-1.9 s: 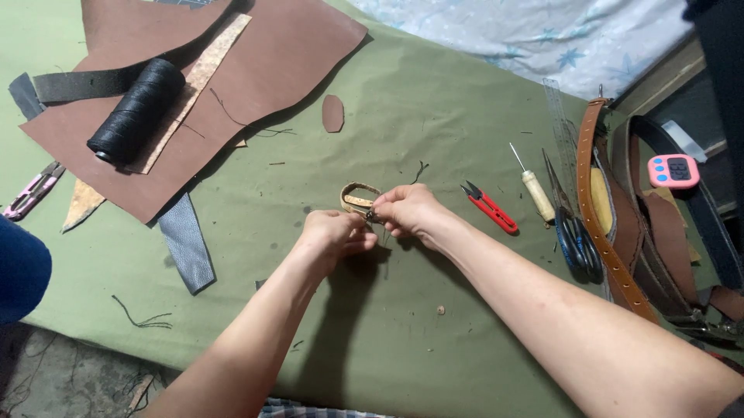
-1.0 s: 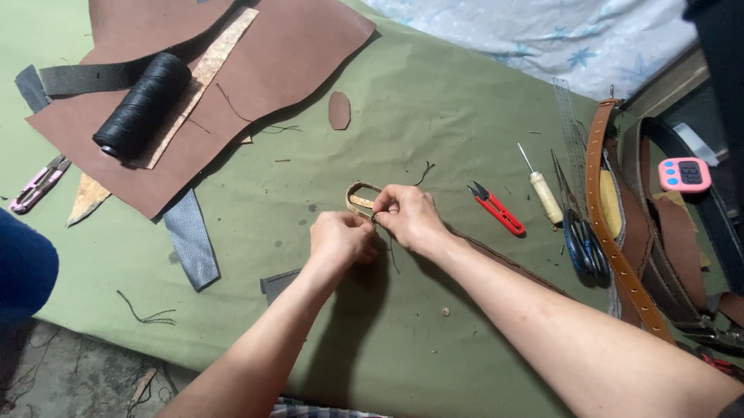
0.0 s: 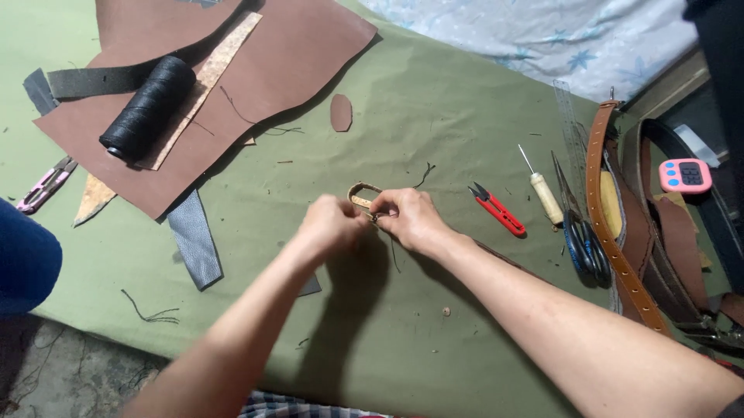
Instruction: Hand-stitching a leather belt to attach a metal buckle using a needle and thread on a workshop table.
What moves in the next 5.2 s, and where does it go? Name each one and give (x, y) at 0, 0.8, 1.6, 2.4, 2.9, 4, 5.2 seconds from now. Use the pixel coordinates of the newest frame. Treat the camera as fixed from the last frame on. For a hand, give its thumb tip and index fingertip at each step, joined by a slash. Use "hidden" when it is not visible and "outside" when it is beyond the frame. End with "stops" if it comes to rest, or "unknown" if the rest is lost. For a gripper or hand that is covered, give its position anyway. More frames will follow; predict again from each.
black stitching thread with needle: (393, 248) (394, 252) (401, 253) (397, 242) (392, 234) (395, 239) (388, 232)
left hand: (366, 222)/(365, 225) (367, 198)/(365, 198) (377, 187)/(370, 189) (367, 229)/(371, 226) (374, 214)/(379, 205) (372, 235)/(373, 235) (387, 225)/(380, 239)
right hand: (382, 224)/(373, 214) (386, 218)/(381, 206) (391, 211)/(389, 200) (386, 213)/(384, 210) (380, 213)/(381, 211) (398, 210)/(396, 217) (400, 242)/(396, 250)

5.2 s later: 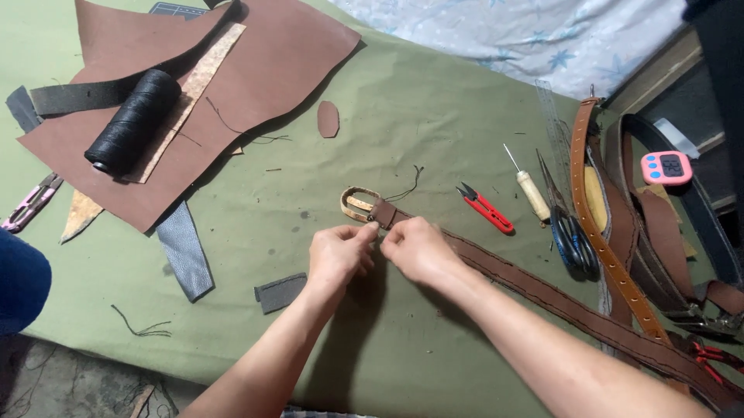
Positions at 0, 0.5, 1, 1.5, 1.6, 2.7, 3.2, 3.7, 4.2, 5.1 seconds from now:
black stitching thread with needle: (379, 235) (372, 234) (369, 237) (373, 237) (371, 237) (355, 234) (365, 232) (357, 223) (360, 228) (361, 219)
left hand: (378, 227)/(372, 241) (368, 240)/(371, 242) (368, 232)/(366, 237) (367, 237)/(365, 243) (365, 237)/(365, 243) (347, 241)/(349, 244) (362, 239)/(363, 237) (350, 212)/(353, 221) (347, 234)/(348, 232) (359, 213)/(357, 215)
right hand: (391, 244)/(388, 252) (390, 228)/(377, 223) (361, 250)/(374, 235) (391, 239)/(372, 229) (384, 235)/(366, 228) (367, 213)/(367, 212) (367, 220)/(365, 217) (372, 225)/(367, 225) stops

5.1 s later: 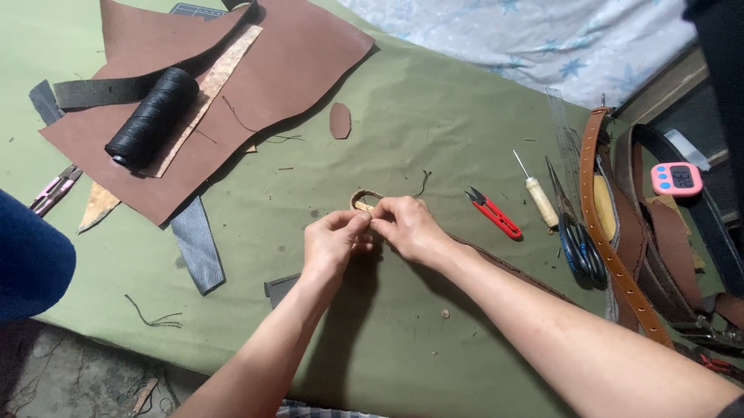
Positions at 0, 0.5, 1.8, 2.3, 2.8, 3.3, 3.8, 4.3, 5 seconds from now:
black stitching thread with needle: (370, 221) (374, 221) (378, 222) (377, 224) (375, 227) (370, 237) (360, 237) (361, 235) (370, 231)
left hand: (368, 215)/(366, 217) (375, 217)/(369, 217) (379, 231)/(377, 226) (368, 224)/(367, 210) (374, 233)/(365, 212) (348, 242)/(347, 225) (326, 244)/(329, 233) (330, 242)/(331, 230) (346, 231)/(347, 233)
right hand: (376, 224)/(372, 225) (378, 227)/(374, 225) (385, 221)/(374, 208) (390, 231)/(385, 225) (384, 234)/(385, 236) (410, 227)/(408, 231) (420, 228)/(417, 231) (423, 224)/(421, 227) (423, 215)/(419, 216)

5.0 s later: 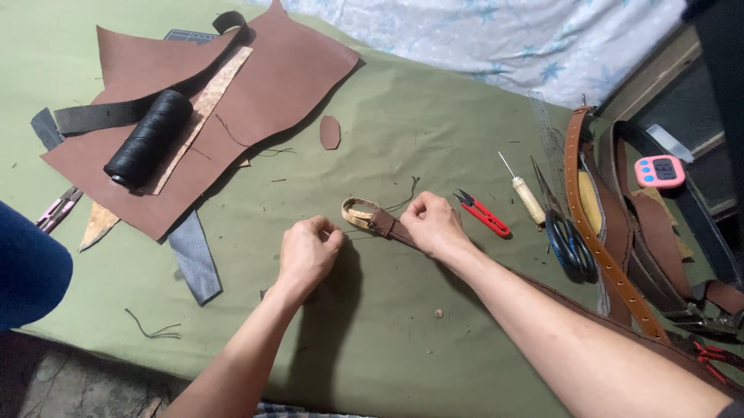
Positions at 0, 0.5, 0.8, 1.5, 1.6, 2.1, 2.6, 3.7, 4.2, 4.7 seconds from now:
black stitching thread with needle: (360, 235) (359, 233) (359, 237) (368, 225) (369, 230) (365, 235) (368, 227) (366, 236) (362, 239) (363, 205)
left hand: (337, 236)/(339, 237) (336, 238)/(339, 238) (343, 241)/(344, 240) (349, 205)/(354, 219) (365, 229)/(351, 232) (353, 236)/(347, 238) (352, 232)/(349, 235) (349, 236)/(351, 240) (336, 237)/(341, 233) (347, 207)/(360, 206)
right hand: (411, 216)/(407, 218) (411, 227)/(408, 230) (403, 218)/(403, 223) (389, 205)/(390, 208) (389, 205)/(391, 208) (385, 207)/(386, 209) (395, 209)/(396, 211) (397, 212)/(396, 214) (374, 207)/(376, 201) (366, 221)/(367, 213)

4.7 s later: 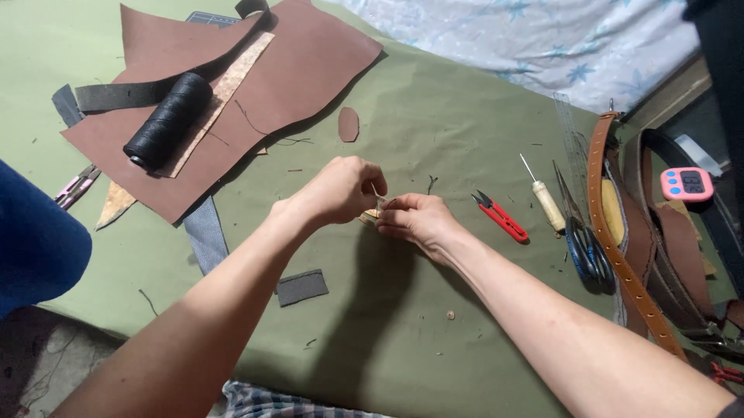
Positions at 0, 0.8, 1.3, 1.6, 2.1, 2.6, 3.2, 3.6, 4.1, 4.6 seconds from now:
black stitching thread with needle: (381, 200) (383, 211) (391, 205) (388, 196) (388, 200) (383, 211) (381, 211) (379, 212) (378, 211) (380, 232)
left hand: (367, 201)/(380, 200) (382, 201)/(388, 210) (395, 196)/(406, 199) (367, 205)/(366, 197) (384, 224)/(384, 221) (375, 220)/(374, 219) (378, 227)/(379, 228) (372, 221)/(375, 219) (371, 216)/(371, 215) (355, 233)/(355, 237)
right hand: (383, 216)/(384, 208) (384, 216)/(384, 213) (380, 214)/(383, 212) (391, 206)/(387, 211) (393, 207)/(392, 212) (388, 223)/(390, 214) (389, 211)/(387, 210) (385, 214)/(383, 202) (383, 214)/(384, 203) (404, 230)/(404, 224)

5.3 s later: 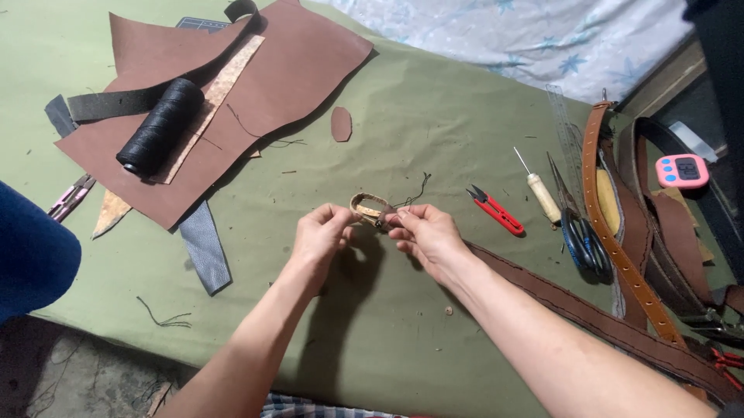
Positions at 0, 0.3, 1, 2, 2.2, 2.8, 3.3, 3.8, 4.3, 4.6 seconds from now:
left hand: (359, 213)/(355, 222) (360, 216)/(359, 214) (351, 218)/(353, 220) (358, 222)/(362, 221) (364, 218)/(369, 220) (376, 227)/(372, 220) (370, 224)/(367, 226) (372, 226)/(366, 234) (370, 225)/(373, 219) (371, 229)/(372, 232)
right hand: (401, 213)/(399, 214) (394, 210)/(394, 210) (402, 209)/(398, 211) (376, 228)/(369, 228) (374, 228)/(372, 230) (371, 216)/(374, 223) (381, 232)/(375, 226) (380, 223)/(373, 222) (381, 218)/(378, 227) (383, 220)/(381, 228)

